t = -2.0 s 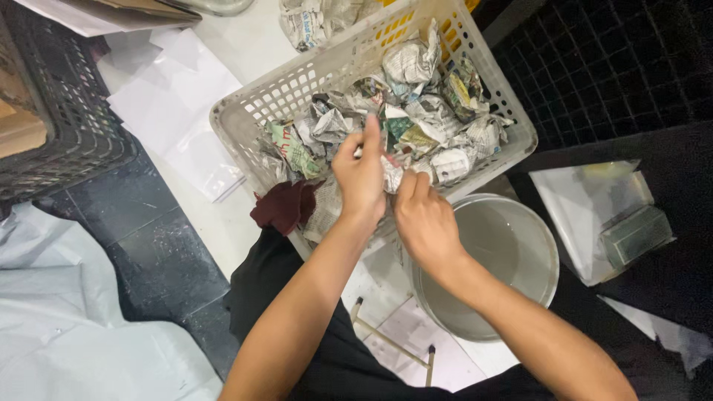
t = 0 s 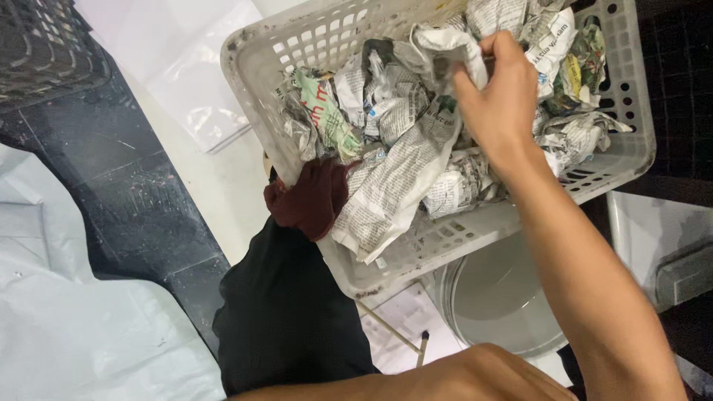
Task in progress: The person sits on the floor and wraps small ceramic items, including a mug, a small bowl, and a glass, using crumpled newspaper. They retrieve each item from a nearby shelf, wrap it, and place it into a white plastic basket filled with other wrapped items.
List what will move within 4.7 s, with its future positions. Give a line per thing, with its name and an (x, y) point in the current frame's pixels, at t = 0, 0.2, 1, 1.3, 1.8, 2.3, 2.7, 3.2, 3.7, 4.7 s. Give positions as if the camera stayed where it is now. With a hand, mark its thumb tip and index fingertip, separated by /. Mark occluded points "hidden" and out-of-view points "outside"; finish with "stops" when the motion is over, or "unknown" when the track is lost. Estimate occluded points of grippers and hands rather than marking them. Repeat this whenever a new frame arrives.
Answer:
newspaper strip with colourful pictures: hidden hidden hidden hidden (502, 153) (490, 164) (450, 125) (443, 109) stops
crumpled green newspaper with red letters: (323, 114) (323, 114) (323, 114) (323, 114) (323, 114) (323, 114) (323, 114) (327, 125) (411, 93) hidden
crumpled grey newspaper piece: (448, 53) (414, 84) (419, 87) (419, 87) (419, 87) (419, 87) (419, 87) hidden hidden hidden
left hand: outside outside (504, 354)/(476, 333) (472, 328)/(461, 319) (484, 170)/(451, 134) (457, 210)/(453, 186) (435, 231)/(426, 158) (423, 244)/(414, 196) (415, 226)/(410, 185) (440, 168)/(440, 171)
right hand: (457, 67)/(479, 59) (421, 113)/(412, 95) (397, 221)/(369, 166) (441, 242)/(385, 188) (526, 178)/(509, 166) (490, 241)/(496, 206) (454, 178)/(489, 133) (358, 145)/(320, 79) (418, 114)/(413, 91) (503, 160)/(460, 145)

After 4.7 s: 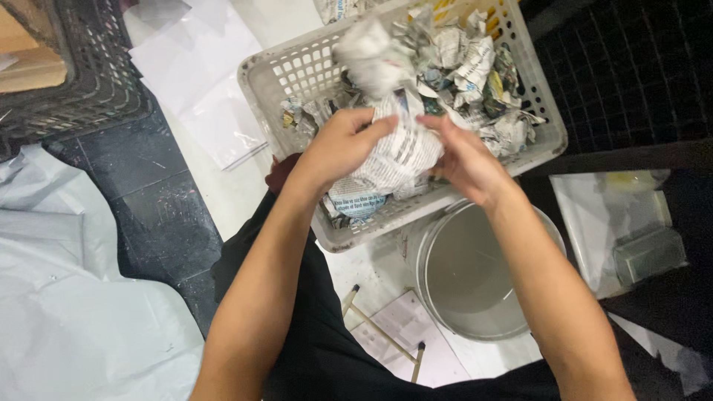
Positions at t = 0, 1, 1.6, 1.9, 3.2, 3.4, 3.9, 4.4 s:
newspaper sheet with blue headline: (392, 143) (495, 244) (500, 245) (511, 251) (507, 220) (508, 215) (493, 196) (486, 186)
left hand: (395, 120)/(401, 130) (475, 243)/(482, 223) (492, 244)/(498, 211) (492, 241)/(498, 215) (447, 182)/(456, 186) (439, 172)/(455, 177) (449, 200)/(458, 178) (437, 171)/(437, 151)
right hand: (447, 118)/(420, 121) (505, 277)/(515, 242) (517, 271)/(520, 238) (537, 279)/(548, 238) (558, 254)/(561, 233) (582, 254)/(606, 242) (513, 276)/(581, 242) (517, 281)/(517, 283)

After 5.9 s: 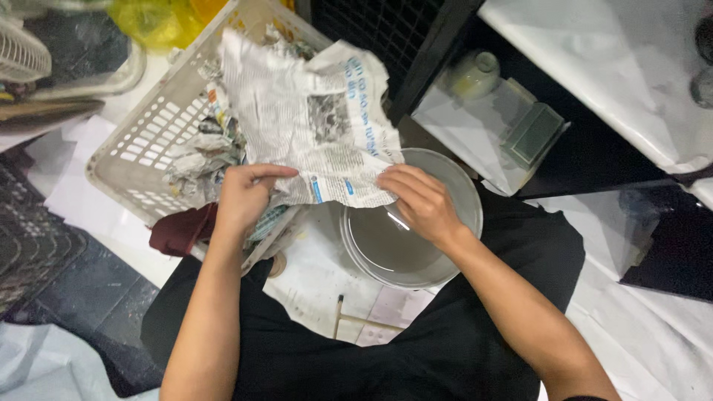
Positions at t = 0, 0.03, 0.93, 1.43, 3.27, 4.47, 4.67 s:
newspaper sheet with blue headline: (314, 123) (314, 124) (500, 203) (527, 233) (599, 302) (512, 176) (385, 143)
tall clear drinking glass: hidden hidden hidden hidden hidden (544, 265) (452, 218)
left hand: (275, 183)/(292, 168) (274, 180)/(292, 166) (447, 267)/(444, 213) (502, 311)/(491, 246) (511, 349)/(571, 360) (451, 276)/(457, 251) (369, 236)/(363, 207)
right hand: (398, 192)/(382, 181) (399, 193)/(384, 181) (583, 299)/(571, 285) (585, 334)/(578, 314) unknown

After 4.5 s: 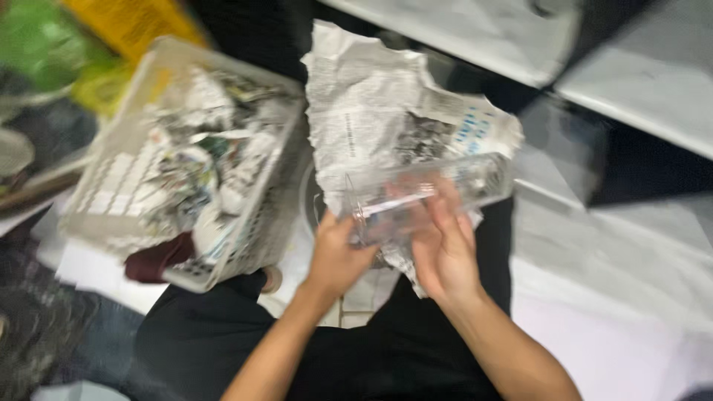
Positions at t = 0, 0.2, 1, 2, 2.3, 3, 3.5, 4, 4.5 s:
newspaper sheet with blue headline: (401, 128) (285, 132) (251, 182) (274, 171) (267, 175) (253, 175) (256, 171) (294, 170) (293, 169)
tall clear drinking glass: (429, 197) (354, 180) (327, 208) (314, 222) (318, 231) (314, 228) (300, 226) (329, 225) (331, 222)
left hand: (376, 234)/(373, 209) (298, 218)/(283, 193) (244, 223)/(256, 211) (287, 245)/(290, 221) (292, 246)/(297, 229) (283, 243)/(290, 224) (279, 240)/(284, 216) (295, 238)/(305, 215) (304, 244)/(307, 223)
right hand: (444, 201)/(423, 169) (371, 175)/(349, 167) (336, 200)/(321, 197) (305, 239)/(310, 209) (301, 254)/(306, 216) (359, 223)/(346, 178) (365, 201)/(352, 178) (365, 221)/(350, 177) (361, 213)/(350, 184)

